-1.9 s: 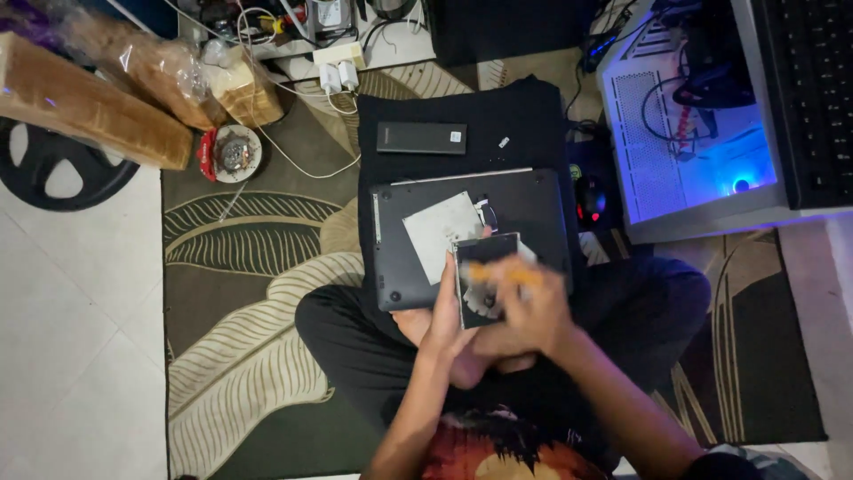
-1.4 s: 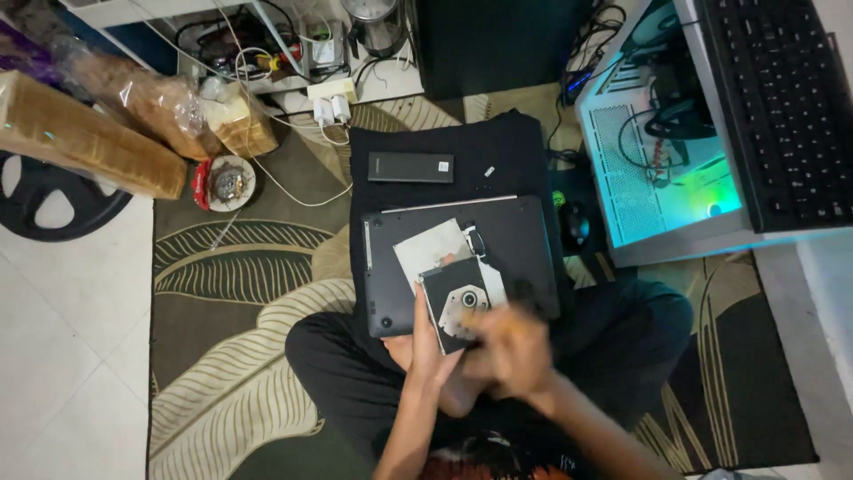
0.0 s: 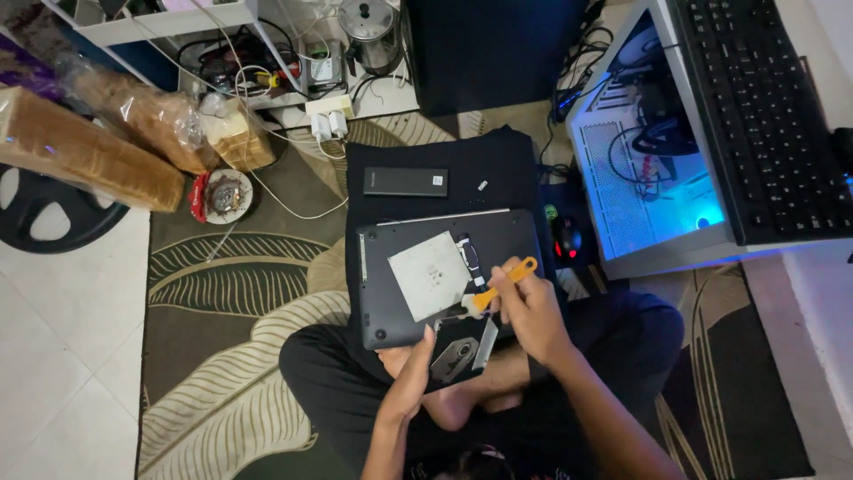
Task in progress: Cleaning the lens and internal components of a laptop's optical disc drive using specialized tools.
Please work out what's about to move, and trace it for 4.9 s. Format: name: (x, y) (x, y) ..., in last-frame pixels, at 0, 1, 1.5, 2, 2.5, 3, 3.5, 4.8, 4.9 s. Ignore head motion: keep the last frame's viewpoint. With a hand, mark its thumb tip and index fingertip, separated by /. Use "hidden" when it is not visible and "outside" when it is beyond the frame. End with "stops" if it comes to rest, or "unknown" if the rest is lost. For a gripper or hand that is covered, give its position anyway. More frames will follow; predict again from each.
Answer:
black and silver optical disc drive: (458, 352) (451, 315) (470, 328) (442, 303) (453, 306) (459, 325) (463, 320) (472, 307) (473, 307)
orange-handled brush: (501, 284) (471, 358) (471, 336) (505, 340) (526, 338) (516, 370) (549, 338) (495, 292) (509, 293)
left hand: (428, 325)/(440, 303) (405, 305)/(423, 271) (433, 319)/(471, 302) (378, 295)/(412, 269) (389, 301)/(420, 274) (400, 322)/(428, 291) (402, 308)/(430, 284) (424, 276)/(461, 254) (422, 272)/(461, 256)
right hand: (495, 275)/(491, 294) (464, 355)/(463, 375) (464, 337)/(455, 339) (505, 340)/(492, 360) (528, 339)/(511, 348) (519, 381)/(505, 378) (554, 344)/(533, 347) (498, 293)/(489, 307) (520, 291)/(513, 306)

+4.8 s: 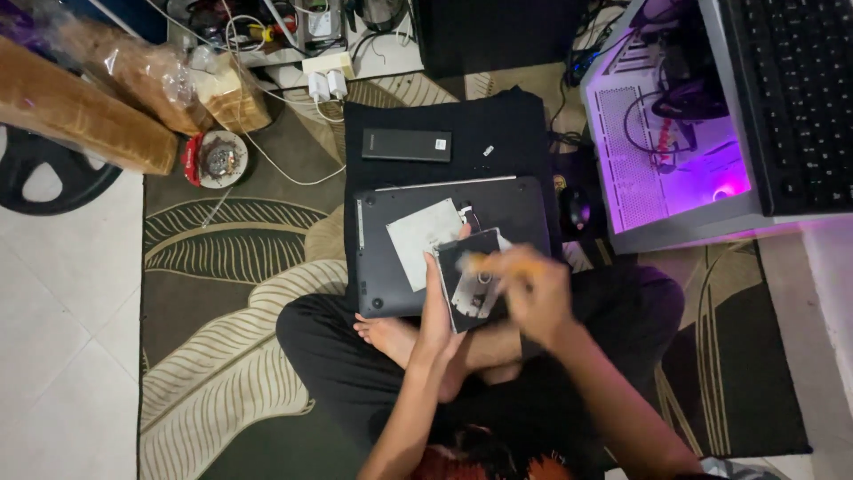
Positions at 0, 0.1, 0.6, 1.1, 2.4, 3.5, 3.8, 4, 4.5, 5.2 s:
black and silver optical disc drive: (473, 280) (475, 280) (453, 298) (425, 354) (442, 278) outside outside outside outside (329, 332)
orange-handled brush: (498, 265) (513, 267) (531, 274) (517, 206) (512, 216) stops
left hand: (423, 245)/(464, 225) (421, 241)/(464, 226) (393, 258)/(435, 257) (359, 336)/(370, 307) (363, 349)/(379, 332) (388, 472)/(388, 434) outside outside outside (319, 376)/(276, 294)
right hand: (502, 265)/(491, 280) (525, 264)/(517, 279) (537, 270)/(523, 274) (527, 202)/(528, 215) (463, 277)/(458, 271) (430, 391)/(451, 353) (447, 372)/(463, 341) (453, 373)/(468, 348) (451, 372)/(459, 370) (486, 373)/(476, 365)

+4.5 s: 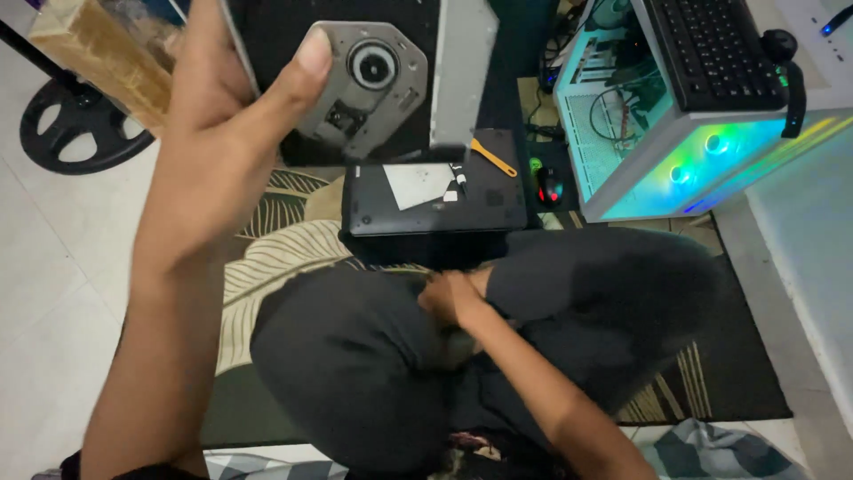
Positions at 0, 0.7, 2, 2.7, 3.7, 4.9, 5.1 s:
black and silver optical disc drive: (363, 69) (327, 65) (404, 132) (404, 134) (406, 137) (420, 108) (420, 108)
black and white precision screwdriver: (460, 176) (460, 176) (460, 176) (460, 176) (494, 170) (434, 174) (425, 168)
left hand: (314, 46)/outside (315, 107)/(291, 53) (389, 154)/(369, 126) (410, 163)/(376, 125) (397, 166)/(383, 145) (445, 165)/(444, 145) (435, 162)/(435, 148)
right hand: (430, 304)/(438, 307) (462, 292)/(453, 290) (465, 153)/(467, 150) (450, 169)/(463, 160) (480, 156)/(481, 160) (461, 169)/(457, 170) (466, 164)/(462, 170)

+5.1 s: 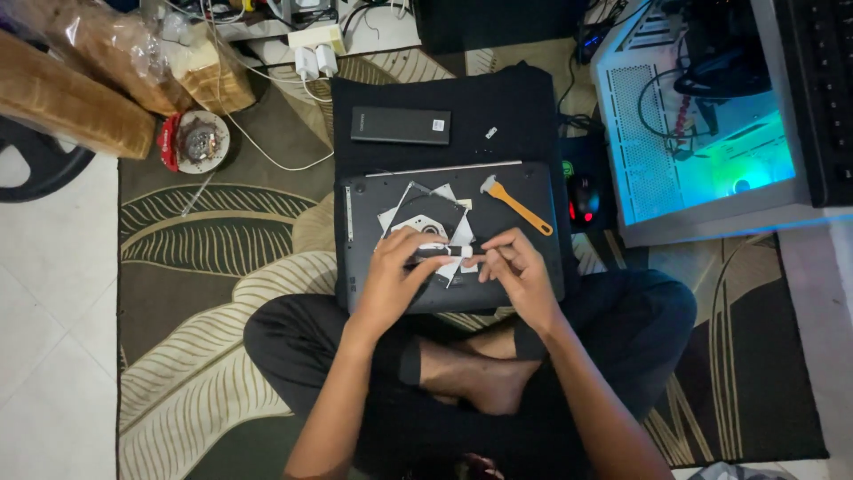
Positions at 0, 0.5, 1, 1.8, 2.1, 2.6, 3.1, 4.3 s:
black and white precision screwdriver: (436, 251) (374, 233) (397, 125) (393, 110) (365, 114) (419, 258) (426, 255) (396, 283)
dark gray screwdriver bit case: (401, 127) (401, 127) (401, 127) (416, 121) (401, 105) (455, 263) (465, 266) (456, 270)
left hand: (452, 262)/(450, 243) (392, 235)/(387, 222) (413, 144)/(408, 109) (399, 137)/(392, 105) (407, 135)/(372, 115) (455, 256)/(432, 262) (469, 252)/(443, 265) (436, 282)/(419, 282)
right hand: (490, 250)/(484, 253) (508, 239)/(508, 242) (488, 214)/(488, 213) (486, 217)/(488, 218) (486, 216)/(491, 215) (497, 235)/(491, 213) (514, 225)/(499, 211) (531, 220)/(520, 216)

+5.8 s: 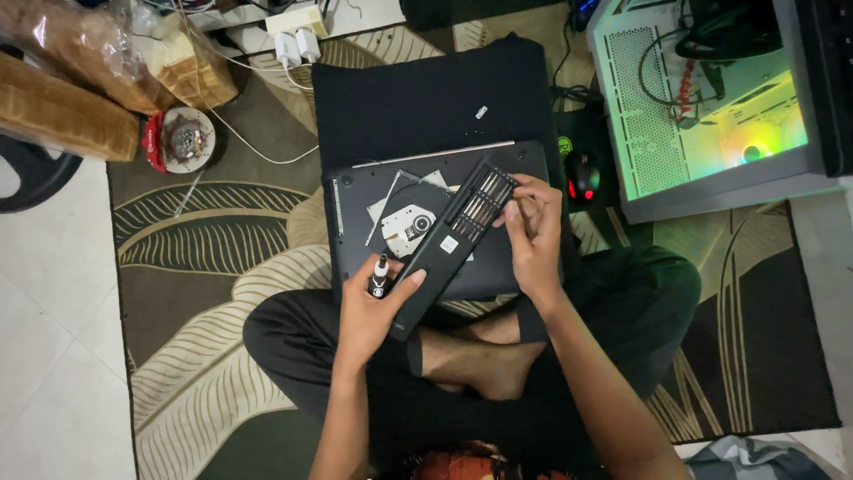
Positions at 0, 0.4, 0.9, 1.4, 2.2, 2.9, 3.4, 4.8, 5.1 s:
black and white precision screwdriver: (378, 279) (379, 278) (379, 278) (380, 278) (380, 279) (379, 281) (376, 280) (359, 285) (363, 286)
dark gray screwdriver bit case: (445, 251) (447, 251) (448, 250) (448, 250) (449, 249) (445, 240) (440, 242) (421, 246) (426, 257)
left hand: (422, 274)/(405, 273) (420, 275)/(404, 272) (421, 274)/(405, 272) (422, 276)/(406, 272) (422, 275)/(406, 273) (420, 273)/(400, 279) (416, 271)/(396, 277) (399, 274)/(380, 283) (405, 279)/(387, 280)
right hand: (516, 203)/(520, 195) (517, 205)/(523, 196) (517, 202)/(522, 191) (520, 204)/(528, 177) (523, 206)/(555, 163) (504, 208)/(485, 206) (470, 216)/(477, 206) (459, 214)/(463, 204) (463, 207)/(464, 202)

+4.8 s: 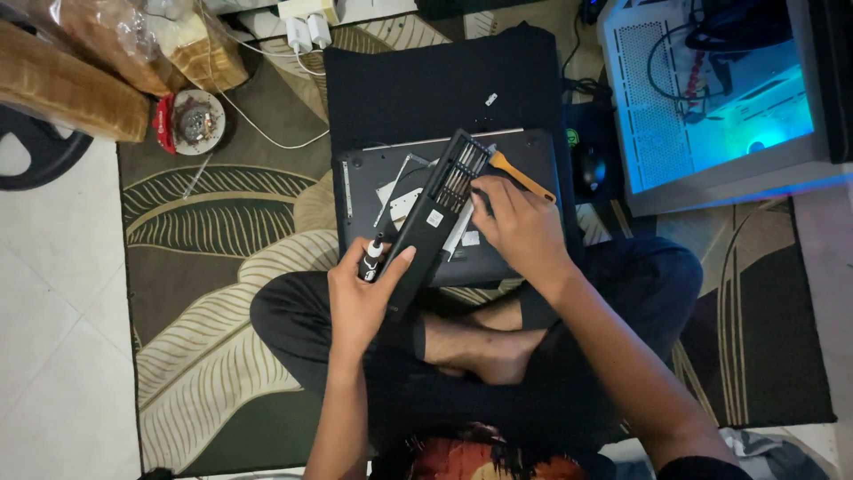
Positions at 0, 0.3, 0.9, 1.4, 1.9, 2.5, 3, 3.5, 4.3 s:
black and white precision screwdriver: (371, 261) (374, 264) (389, 270) (391, 248) (374, 66) (381, 70) (451, 214) (451, 232) (441, 247)
dark gray screwdriver bit case: (433, 223) (438, 234) (451, 253) (440, 256) (411, 81) (419, 82) (412, 83) stops
small metal screwdriver bit: hidden hidden hidden hidden hidden (515, 227) (503, 211) (487, 227) hidden
left hand: (410, 252)/(390, 261) (416, 258)/(397, 258) (429, 266)/(415, 267) (433, 243)/(417, 247) (415, 74)/(394, 76) (396, 64)/(386, 64) (467, 224)/(473, 200) (464, 239)/(472, 215) (459, 249)/(469, 232)
right hand: (470, 196)/(475, 185) (475, 188)/(475, 183) (529, 202)/(504, 186) (510, 235)/(489, 214) (525, 233)/(518, 225) (524, 234)/(513, 227) (516, 213)/(547, 187) (503, 222)/(506, 209) (504, 260)/(508, 234)

